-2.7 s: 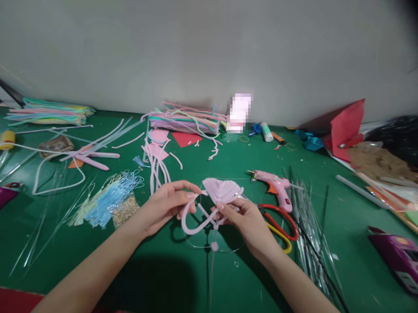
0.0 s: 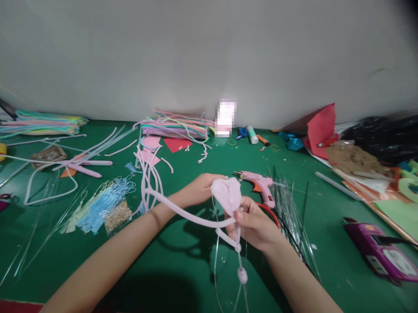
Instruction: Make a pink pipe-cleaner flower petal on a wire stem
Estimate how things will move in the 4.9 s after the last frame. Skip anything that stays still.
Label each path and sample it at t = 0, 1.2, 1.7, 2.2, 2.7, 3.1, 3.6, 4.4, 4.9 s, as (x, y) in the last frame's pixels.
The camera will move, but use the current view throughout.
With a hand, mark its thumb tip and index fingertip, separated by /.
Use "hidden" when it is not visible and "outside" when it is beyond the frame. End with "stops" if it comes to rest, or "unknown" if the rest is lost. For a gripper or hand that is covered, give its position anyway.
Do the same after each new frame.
pink pipe-cleaner petal on wire stem: (229, 204) (206, 211) (204, 208) (206, 203) (206, 211) (205, 209) (208, 201) (210, 196) (208, 197)
left hand: (227, 188)/(227, 192) (221, 192)/(220, 195) (210, 167)/(201, 178) (206, 175)/(204, 176) (210, 196)/(209, 201) (213, 186)/(212, 192) (153, 132)/(151, 140) (205, 204)/(202, 199) (199, 204)/(201, 207)
right hand: (234, 215)/(226, 217) (207, 225)/(206, 228) (206, 221)/(206, 223) (206, 214)/(207, 218) (205, 221)/(205, 222) (206, 218)/(206, 221) (211, 206)/(209, 214) (211, 198)/(211, 206) (205, 202)/(209, 208)

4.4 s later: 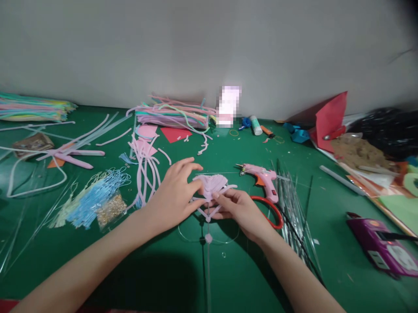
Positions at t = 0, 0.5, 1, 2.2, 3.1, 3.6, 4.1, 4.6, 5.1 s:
left hand: (205, 199)/(202, 193) (199, 198)/(200, 201) (192, 195)/(197, 201) (199, 198)/(199, 198) (206, 202)/(204, 208) (207, 202)/(204, 203) (205, 194)/(202, 193) (205, 192)/(201, 194) (200, 186)/(200, 187)
right hand: (212, 193)/(211, 201) (206, 197)/(210, 202) (205, 197)/(206, 200) (199, 207)/(200, 208) (205, 205)/(204, 207) (204, 206)/(203, 209) (203, 206)/(202, 208) (203, 201)/(203, 194) (205, 200)/(205, 195)

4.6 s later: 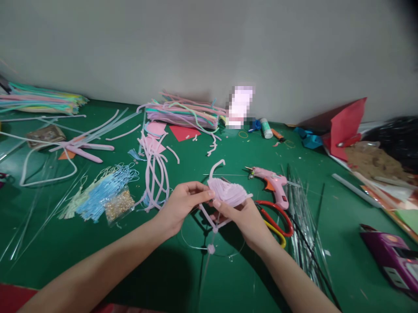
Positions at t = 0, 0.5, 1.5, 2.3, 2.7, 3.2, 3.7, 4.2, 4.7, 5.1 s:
pink pipe-cleaner petal on wire stem: (224, 196) (225, 197) (220, 198) (213, 197) (213, 197) (214, 197) (214, 196) (215, 195) (220, 211) (221, 211)
left hand: (215, 193)/(210, 195) (211, 187)/(210, 188) (209, 183)/(205, 184) (210, 185)/(205, 185) (209, 184)/(204, 185) (208, 183)/(203, 183) (208, 184)/(205, 184) (208, 185)/(204, 185) (212, 191)/(211, 192) (211, 186)/(214, 193)
right hand: (213, 201)/(212, 194) (216, 201)/(214, 195) (214, 204)/(210, 198) (209, 199)/(212, 194) (213, 197)/(215, 196) (209, 202)/(216, 184) (211, 197)/(214, 205) (210, 198)/(215, 184) (209, 201)/(214, 206) (210, 201)/(216, 207)

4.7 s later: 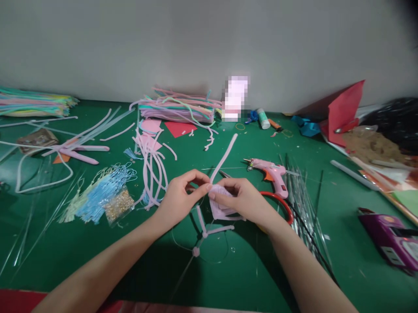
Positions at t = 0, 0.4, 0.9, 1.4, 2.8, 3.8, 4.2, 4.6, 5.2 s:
pink pipe-cleaner petal on wire stem: (220, 204) (220, 205) (215, 193) (215, 193) (212, 179) (214, 175) (215, 175) (215, 178) (217, 185)
left hand: (211, 186)/(210, 186) (209, 181)/(212, 187) (206, 180)/(205, 175) (213, 210)/(214, 198) (212, 190)/(209, 188) (212, 185)/(208, 187) (213, 188)/(209, 189) (212, 188)/(207, 189) (212, 191)/(205, 194)
right hand: (209, 196)/(214, 200) (209, 195)/(216, 201) (216, 194)/(213, 186) (223, 208)/(216, 188) (212, 188)/(211, 192) (211, 187)/(210, 187) (212, 187)/(210, 188) (210, 189)/(212, 194) (207, 198)/(207, 199)

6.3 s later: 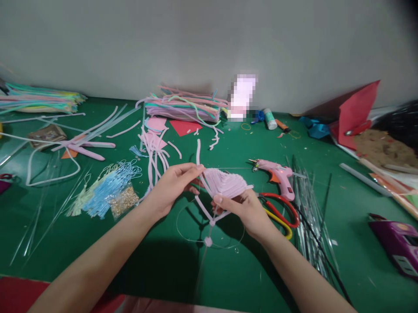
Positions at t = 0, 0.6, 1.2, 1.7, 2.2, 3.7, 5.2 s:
left hand: (209, 173)/(209, 178) (210, 175)/(209, 176) (205, 175)/(206, 176) (201, 169)/(204, 174) (205, 178)/(204, 179) (213, 188)/(207, 182) (210, 178)/(209, 172)
right hand: (214, 197)/(215, 202) (214, 201)/(215, 204) (212, 200)/(213, 206) (214, 197)/(216, 204) (215, 199)/(217, 204) (211, 194)/(212, 193) (241, 164)/(235, 165)

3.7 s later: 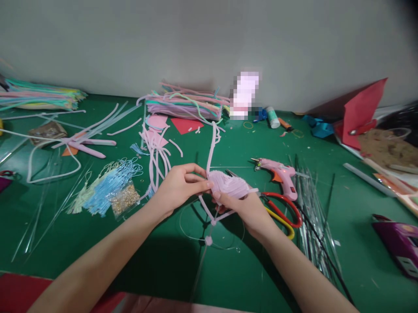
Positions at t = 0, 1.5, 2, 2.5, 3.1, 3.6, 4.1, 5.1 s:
pink pipe-cleaner petal on wire stem: (225, 190) (223, 188) (222, 191) (224, 194) (222, 202) (220, 202) (223, 198) (222, 196)
left hand: (216, 187)/(209, 180) (212, 177)/(211, 171) (211, 181)/(212, 175) (211, 174)/(212, 177) (212, 185)/(207, 183) (211, 184)/(207, 183) (212, 180)/(217, 181) (212, 198)/(209, 198)
right hand: (213, 193)/(214, 192) (245, 163)/(238, 164) (211, 176)/(214, 179) (213, 178)/(215, 182) (211, 185)/(211, 188) (207, 186)/(206, 189) (212, 183)/(211, 182) (212, 177)/(215, 181)

